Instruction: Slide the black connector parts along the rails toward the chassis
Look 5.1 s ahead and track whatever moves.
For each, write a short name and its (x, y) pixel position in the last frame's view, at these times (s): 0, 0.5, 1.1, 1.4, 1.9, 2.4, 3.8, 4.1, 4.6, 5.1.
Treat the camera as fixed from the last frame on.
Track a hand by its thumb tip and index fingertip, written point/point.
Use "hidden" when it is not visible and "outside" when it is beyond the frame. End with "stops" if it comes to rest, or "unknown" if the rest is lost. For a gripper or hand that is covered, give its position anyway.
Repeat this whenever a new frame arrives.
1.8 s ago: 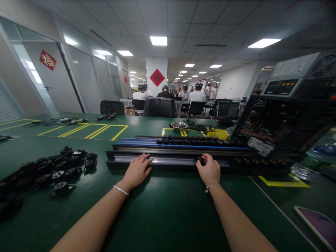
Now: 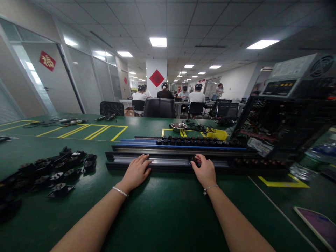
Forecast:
black connector part: (196, 161) (193, 161) (190, 161) (189, 161) (186, 161) (183, 160) (177, 160) (176, 160) (173, 160) (170, 160)
right hand: (193, 162)/(195, 156) (192, 162)/(193, 157) (189, 163)/(190, 157) (189, 164)/(189, 157) (187, 165)/(187, 157) (185, 166)/(184, 158) (181, 170)/(180, 163) (180, 171)/(179, 163) (177, 173)/(176, 162) (174, 175)/(173, 162)

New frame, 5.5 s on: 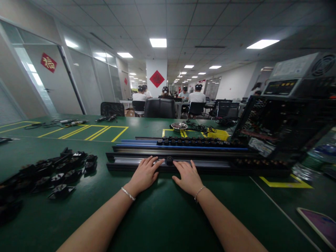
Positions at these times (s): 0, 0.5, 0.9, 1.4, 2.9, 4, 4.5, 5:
black connector part: (169, 160) (167, 160) (164, 160) (163, 160) (157, 159) (152, 158) (150, 158) (146, 158)
left hand: (157, 172)/(164, 160) (158, 174)/(167, 162) (160, 173)/(168, 161) (162, 173)/(169, 161) (159, 171)/(163, 161) (161, 168)/(158, 158) (159, 168)/(156, 158) (156, 167)/(151, 158)
right hand: (174, 176)/(172, 162) (171, 175)/(171, 162) (170, 176)/(169, 163) (171, 176)/(170, 162) (173, 176)/(172, 164) (180, 168)/(177, 168) (182, 168)/(178, 168) (183, 169)/(180, 168)

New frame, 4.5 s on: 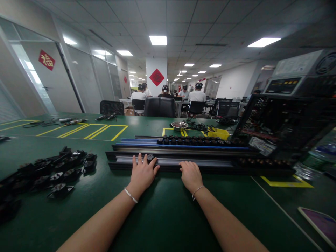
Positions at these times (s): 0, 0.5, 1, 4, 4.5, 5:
black connector part: (150, 157) (146, 157) (142, 158) (114, 157) (105, 157) (96, 158)
left hand: (159, 167)/(156, 158) (156, 166)/(151, 157) (152, 165)/(147, 157) (127, 160)/(122, 157) unknown

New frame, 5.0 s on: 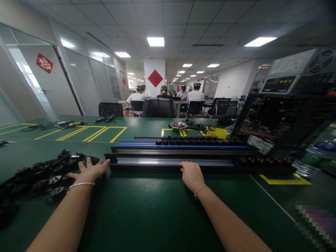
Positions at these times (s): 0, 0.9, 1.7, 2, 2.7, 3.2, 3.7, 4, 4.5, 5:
black connector part: (243, 161) (243, 161) (243, 161) (243, 161) (243, 162) (242, 163) (240, 162) (237, 162) (232, 161) (229, 161)
left hand: (110, 159)/(103, 160) (127, 153)/(126, 148) (148, 165)/(148, 157) unknown
right hand: (183, 169)/(180, 168) (181, 170)/(180, 168) (229, 162)/(238, 157) (233, 162)/(241, 157) (238, 163)/(245, 158) (238, 163)/(243, 159) (234, 162)/(238, 158) (232, 162)/(236, 158) (227, 161)/(231, 159) (224, 161)/(227, 159)

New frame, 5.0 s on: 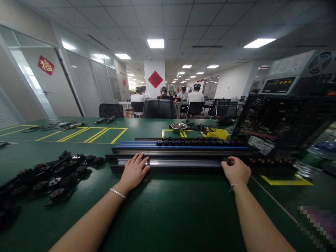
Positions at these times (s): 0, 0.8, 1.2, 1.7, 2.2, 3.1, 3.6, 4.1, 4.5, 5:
black connector part: (230, 162) (225, 161) (222, 162) (218, 161) (215, 161) (205, 161) (201, 161) (193, 161) stops
right hand: (225, 162)/(228, 160) (220, 162)/(223, 160) (218, 162)/(220, 159) (215, 162)/(217, 157) (211, 162)/(213, 158) (202, 162)/(203, 158) (199, 162)/(200, 159) (193, 163)/(193, 159) (192, 163)/(193, 160) (192, 163)/(193, 163)

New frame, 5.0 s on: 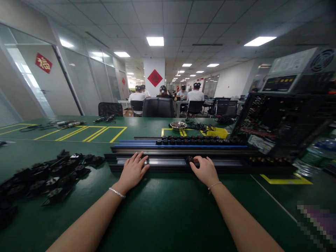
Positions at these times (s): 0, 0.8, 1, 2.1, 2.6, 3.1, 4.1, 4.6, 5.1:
black connector part: (190, 160) (185, 160) (183, 160) (175, 160) (174, 160) (173, 160) (165, 159) (160, 160) (160, 159)
right hand: (191, 162)/(193, 162) (190, 165)/(189, 163) (189, 165)/(187, 163) (181, 172)/(178, 163) (180, 173)/(177, 162) (180, 174)/(176, 162) (174, 176)/(168, 162) (175, 175)/(166, 162) (175, 174)/(169, 164)

